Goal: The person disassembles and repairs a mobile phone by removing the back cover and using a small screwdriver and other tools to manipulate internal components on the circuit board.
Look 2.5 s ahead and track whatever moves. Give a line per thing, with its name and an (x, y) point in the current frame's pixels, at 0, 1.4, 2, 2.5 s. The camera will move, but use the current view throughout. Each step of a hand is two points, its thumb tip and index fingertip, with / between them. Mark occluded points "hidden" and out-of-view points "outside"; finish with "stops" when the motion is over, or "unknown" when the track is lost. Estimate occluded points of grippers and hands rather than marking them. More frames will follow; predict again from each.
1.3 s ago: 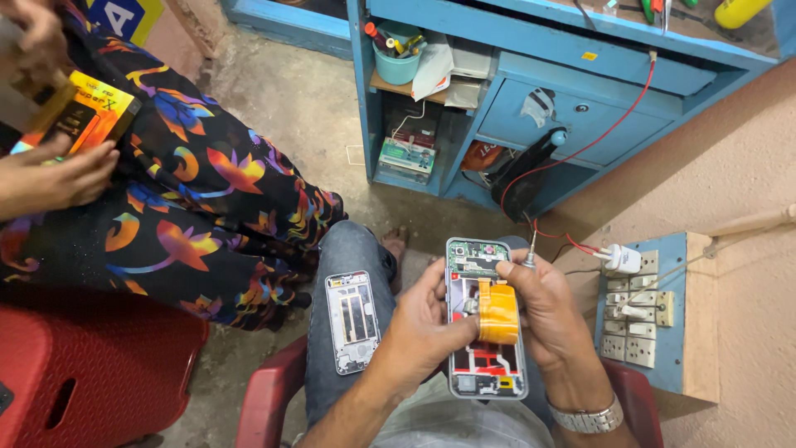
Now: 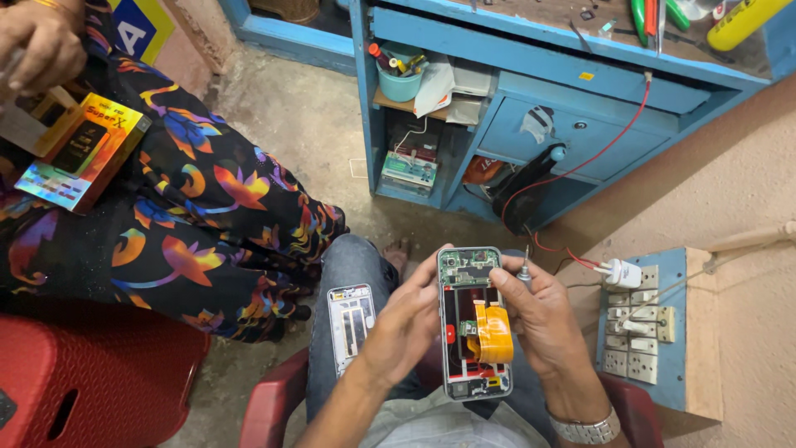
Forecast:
small silver screwdriver: (524, 274) (501, 294) (500, 282) (497, 281)
left hand: (432, 293)/(454, 247) (457, 292)/(463, 253) (459, 291)/(468, 266) (462, 290)/(470, 279)
right hand: (500, 275)/(491, 265) (494, 302)/(496, 275) (484, 286)/(494, 269) (481, 284)/(489, 268)

